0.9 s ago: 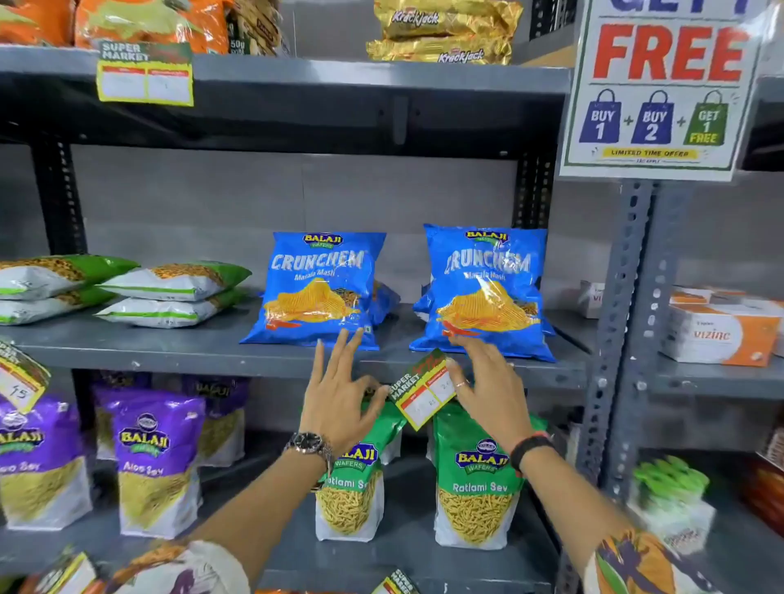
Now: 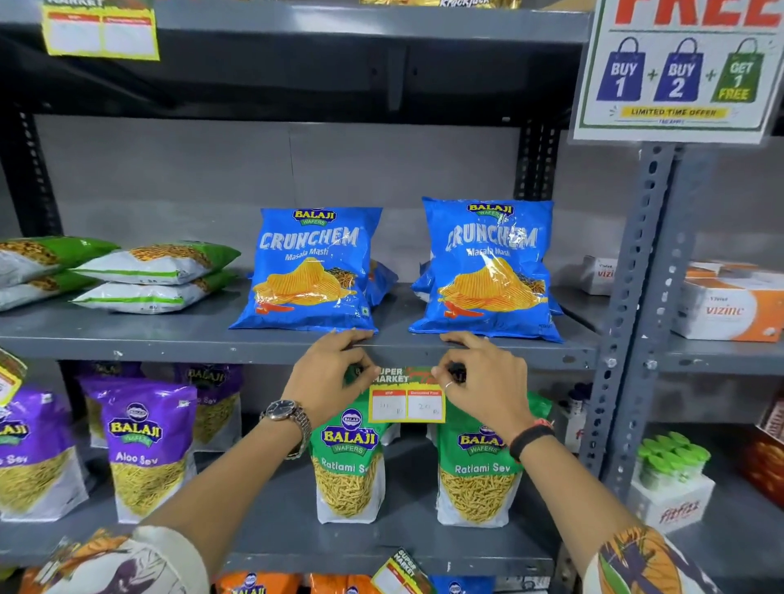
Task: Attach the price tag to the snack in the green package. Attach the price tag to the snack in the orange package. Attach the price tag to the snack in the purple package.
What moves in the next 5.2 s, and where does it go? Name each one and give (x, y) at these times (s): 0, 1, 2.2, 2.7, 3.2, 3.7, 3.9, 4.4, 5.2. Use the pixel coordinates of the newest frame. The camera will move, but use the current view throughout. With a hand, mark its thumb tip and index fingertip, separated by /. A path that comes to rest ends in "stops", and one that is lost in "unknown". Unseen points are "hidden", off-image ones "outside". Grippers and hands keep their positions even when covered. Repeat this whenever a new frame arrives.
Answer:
price tag marked 40/20: (407, 396) (406, 374) (405, 370) (405, 370) (405, 370) (405, 370) (405, 370) hidden hidden
yellow and green price tag: (402, 577) (402, 577) (411, 581) outside (407, 580) stops
yellow and green price tag: (70, 569) (70, 569) (70, 569) (70, 569) (70, 569) (70, 569) (70, 569) (55, 572) (32, 576)
left hand: (377, 370)/(368, 373) (393, 346)/(368, 354) (396, 550)/(397, 555) (381, 584)/(377, 587) (386, 563)/(378, 568) (378, 558)/(369, 549) (335, 556)/(343, 546) (87, 536)/(92, 529) (16, 565)/(18, 570)
right hand: (433, 367)/(443, 373) (424, 343)/(450, 337) (441, 582)/(442, 593) (436, 589)/(441, 590) (431, 564)/(448, 580) (441, 561)/(454, 561) (443, 566)/(442, 554) (205, 547)/(209, 533) (72, 542)/(73, 545)

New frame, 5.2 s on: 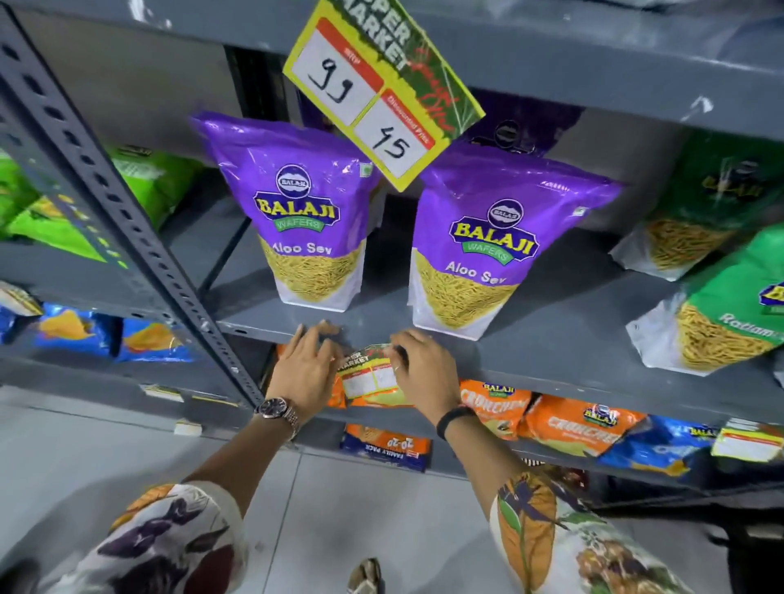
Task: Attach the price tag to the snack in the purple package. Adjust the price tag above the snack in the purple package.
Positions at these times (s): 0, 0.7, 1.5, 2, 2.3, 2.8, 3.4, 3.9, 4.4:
price tag marked 99/45: (382, 88) (382, 88) (382, 88) (382, 88) (392, 87) (405, 81) (402, 125) (407, 90) (405, 90)
left hand: (336, 356)/(333, 358) (333, 353)/(327, 352) (344, 349)/(333, 341) (319, 284)/(322, 273) (320, 4)/outside outside (344, 28)/(339, 41) outside (334, 2)/outside
right hand: (394, 347)/(395, 349) (389, 365)/(393, 368) (372, 352)/(401, 347) (421, 311)/(432, 294) (482, 127)/(488, 127) (506, 48)/(501, 56) (479, 79)/(480, 91) (475, 24)/outside (478, 16)/outside

